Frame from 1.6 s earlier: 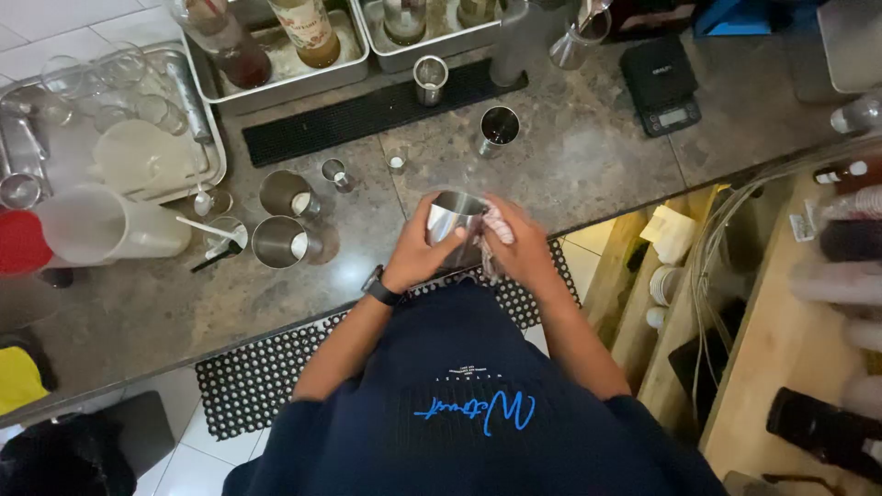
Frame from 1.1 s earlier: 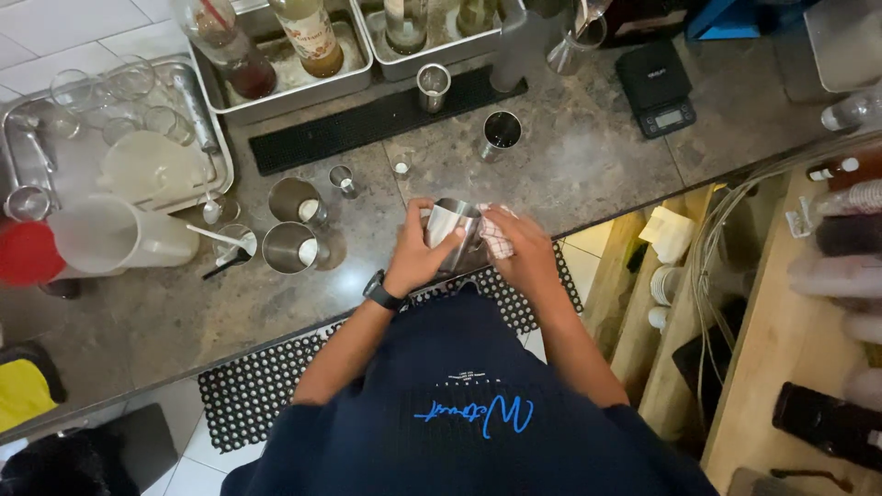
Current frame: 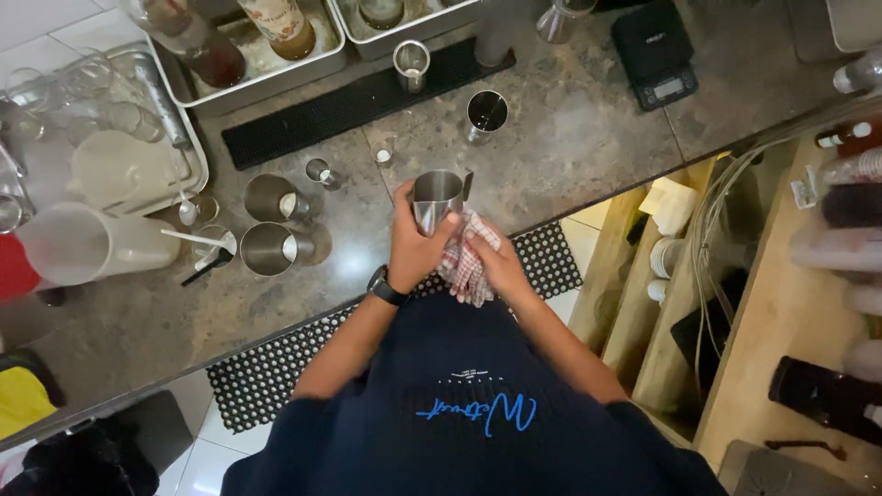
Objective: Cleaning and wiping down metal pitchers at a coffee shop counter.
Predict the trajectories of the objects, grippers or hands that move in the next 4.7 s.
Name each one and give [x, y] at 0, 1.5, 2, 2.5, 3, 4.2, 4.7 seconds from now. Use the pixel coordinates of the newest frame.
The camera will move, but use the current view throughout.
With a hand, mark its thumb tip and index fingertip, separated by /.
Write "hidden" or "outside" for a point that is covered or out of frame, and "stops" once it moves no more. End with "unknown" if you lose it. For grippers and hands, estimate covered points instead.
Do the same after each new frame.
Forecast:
stainless steel milk pitcher with handle: [438, 203] [486, 221] [498, 225] [510, 222] [471, 238] [440, 260] [440, 257]
red and white checked cloth: [469, 258] [529, 246] [554, 256] [557, 253] [522, 271] [494, 291] [502, 304]
left hand: [455, 209]/[420, 177] [491, 217]/[465, 192] [490, 204]/[497, 209] [509, 201]/[510, 201] [472, 239]/[470, 225] [445, 268]/[444, 239] [435, 244]/[440, 224]
right hand: [462, 240]/[461, 228] [535, 225]/[534, 226] [541, 249]/[528, 231] [549, 242]/[531, 236] [502, 282]/[498, 263] [488, 301]/[484, 280] [519, 281]/[502, 268]

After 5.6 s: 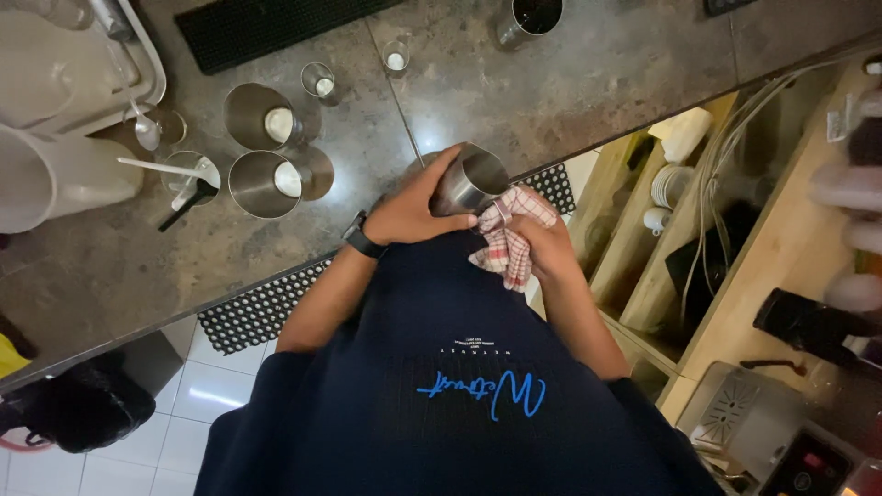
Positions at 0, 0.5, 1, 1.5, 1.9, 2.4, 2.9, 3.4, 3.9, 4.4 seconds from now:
stainless steel milk pitcher with handle: [471, 183] [462, 177] [457, 172] [459, 170] [458, 176] [447, 184] [438, 175] [437, 156] [472, 185] [495, 150]
red and white checked cloth: [510, 234] [495, 227] [491, 225] [496, 221] [486, 222] [491, 212] [504, 205] [481, 206] [510, 197] [532, 181]
left hand: [480, 220]/[465, 141] [480, 211]/[456, 144] [474, 193]/[455, 146] [459, 169]/[453, 147] [457, 156]/[457, 152] [458, 151]/[442, 151] [431, 148]/[435, 151] [459, 160]/[414, 130] [485, 214]/[466, 160] [523, 181]/[491, 126]
right hand: [501, 229]/[504, 210] [482, 210]/[488, 191] [484, 212]/[485, 196] [478, 227]/[485, 198] [466, 231]/[474, 219] [477, 212]/[484, 187] [499, 205]/[484, 178] [480, 198]/[482, 173] [501, 179]/[494, 159] [521, 175]/[529, 131]

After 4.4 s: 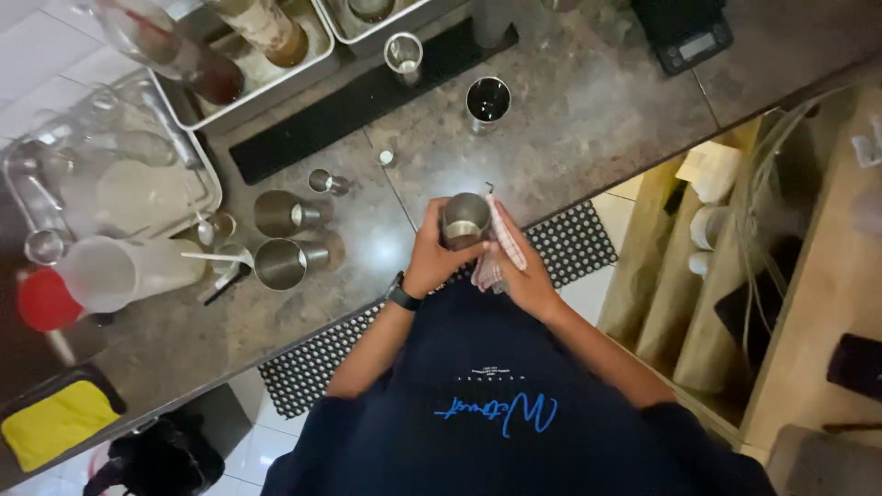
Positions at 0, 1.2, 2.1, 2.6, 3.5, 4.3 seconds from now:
stainless steel milk pitcher with handle: [464, 222] [500, 222] [482, 186] [491, 191] [524, 176] [503, 167]
red and white checked cloth: [499, 245] [543, 200] [539, 211] [543, 218] [549, 195] [537, 167]
left hand: [492, 246]/[460, 202] [510, 251]/[499, 195] [496, 189]/[483, 193] [506, 205]/[493, 192] [549, 201]/[519, 169] [536, 167]/[489, 141]
right hand: [487, 241]/[491, 202] [535, 200]/[520, 175] [535, 205]/[525, 178] [537, 209]/[527, 189] [560, 167]/[545, 194] [535, 174]/[510, 151]

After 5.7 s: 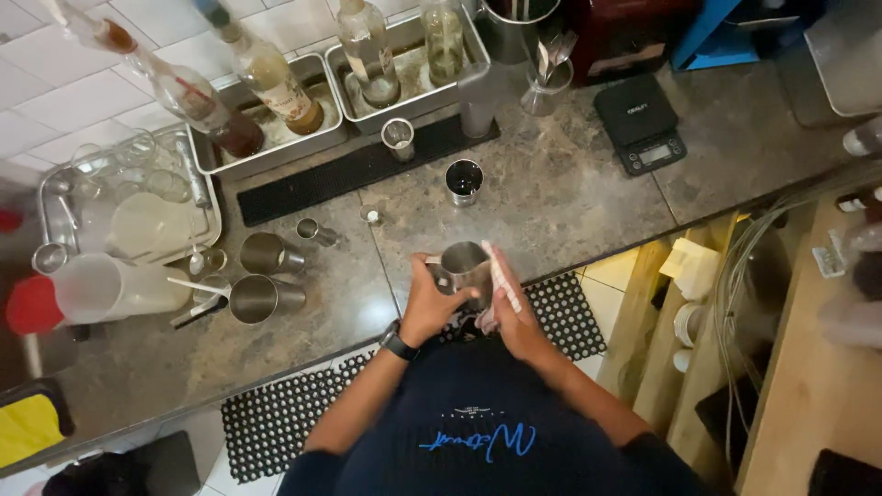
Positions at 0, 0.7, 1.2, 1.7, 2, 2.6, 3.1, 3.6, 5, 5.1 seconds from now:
stainless steel milk pitcher with handle: [466, 271] [479, 294] [482, 277] [478, 267] [470, 270] [464, 264] [459, 260] [454, 264] [394, 277] [392, 280]
red and white checked cloth: [499, 289] [514, 292] [515, 289] [512, 276] [504, 283] [505, 288] [494, 277] [481, 298] [431, 300] [430, 298]
left hand: [480, 284]/[437, 259] [474, 323]/[443, 289] [485, 295]/[444, 274] [487, 283]/[442, 274] [464, 277]/[432, 273] [461, 278]/[429, 271] [464, 280]/[436, 290] [462, 288]/[432, 291] [406, 298]/[388, 271] [391, 288]/[390, 265]
right hand: [499, 283]/[492, 238] [525, 269]/[484, 248] [520, 272]/[506, 298] [506, 282]/[500, 241] [499, 292]/[490, 253] [507, 284]/[491, 252] [488, 283]/[484, 243] [506, 248]/[472, 250] [426, 301]/[434, 262] [437, 293]/[445, 257]

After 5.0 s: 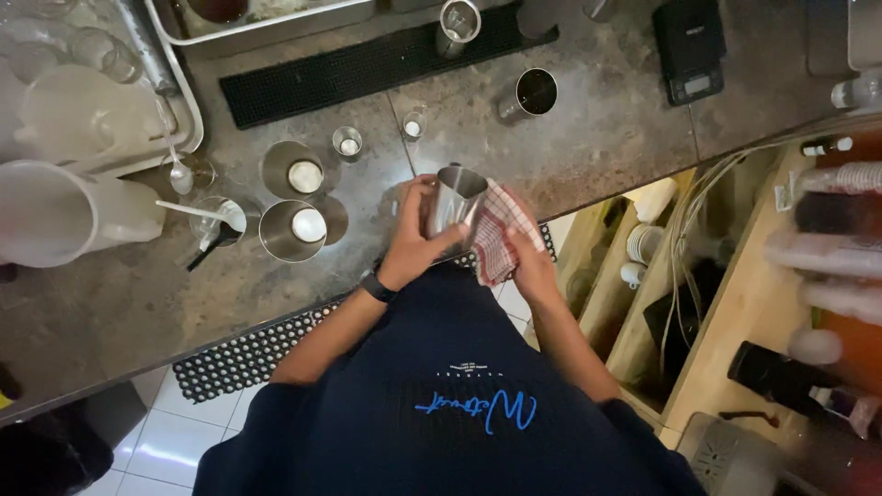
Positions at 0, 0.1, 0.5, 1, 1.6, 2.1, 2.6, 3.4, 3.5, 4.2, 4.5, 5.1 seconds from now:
stainless steel milk pitcher with handle: [455, 204] [450, 207] [448, 215] [447, 213] [466, 233] [449, 214] [453, 227] [471, 240] [468, 242] [472, 244] [493, 226] [526, 190]
red and white checked cloth: [502, 231] [502, 229] [509, 226] [488, 237] [496, 263] [501, 249] [515, 235] [509, 239] [508, 240] [525, 256] [538, 239] [554, 217]
left hand: [473, 229]/[442, 197] [453, 217]/[442, 190] [426, 211]/[437, 196] [433, 200]/[429, 182] [486, 260]/[456, 200] [464, 238]/[428, 195] [450, 234]/[446, 210] [484, 257]/[460, 216] [481, 254]/[456, 217] [474, 242]/[463, 245] [507, 237]/[486, 207] [542, 211]/[512, 165]
right hand: [502, 233]/[502, 189] [517, 224]/[517, 185] [526, 210]/[510, 185] [500, 217]/[496, 190] [500, 231]/[493, 209] [564, 218]/[526, 212] [537, 219]/[504, 195] [499, 240]/[500, 218] [500, 239]/[501, 214] [529, 241]/[517, 230] [548, 231]/[540, 206] [561, 194]/[552, 179]

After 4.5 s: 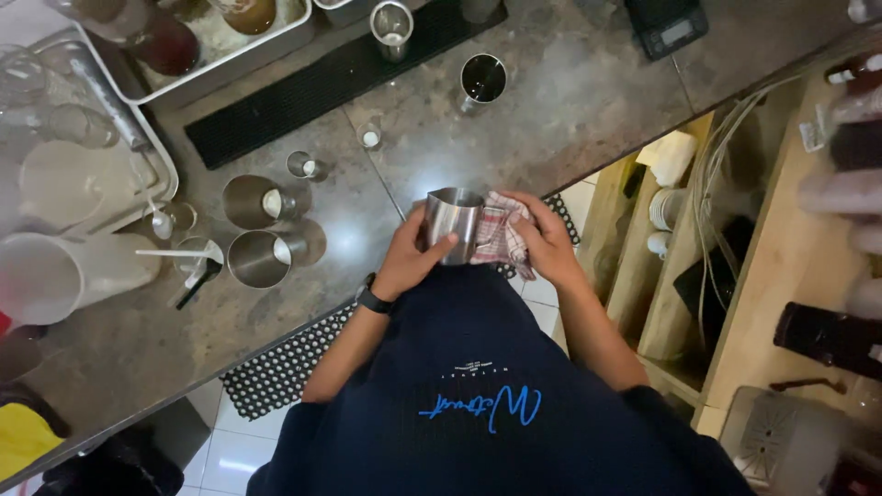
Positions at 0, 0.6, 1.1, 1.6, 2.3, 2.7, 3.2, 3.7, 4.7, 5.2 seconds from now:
stainless steel milk pitcher with handle: [453, 226] [479, 182] [470, 179] [489, 176] [493, 204] [486, 199] [450, 153] [423, 119] [425, 106] [425, 106]
red and white checked cloth: [502, 231] [521, 204] [518, 194] [520, 200] [538, 193] [543, 195] [523, 178] [515, 178] [517, 178] [467, 200]
left hand: [466, 236]/[446, 206] [499, 203]/[459, 161] [491, 199]/[456, 167] [512, 194]/[470, 147] [504, 211]/[485, 197] [488, 208]/[475, 182] [474, 168]/[427, 130] [452, 132]/[402, 109] [457, 159]/[406, 142] [454, 212]/[447, 200]
right hand: [510, 221]/[498, 197] [522, 180]/[516, 163] [506, 190]/[502, 161] [520, 192]/[512, 169] [537, 180]/[525, 160] [544, 186]/[531, 167] [563, 134]/[533, 146] [537, 153]/[522, 144] [550, 166]/[524, 154] [486, 195]/[483, 169]

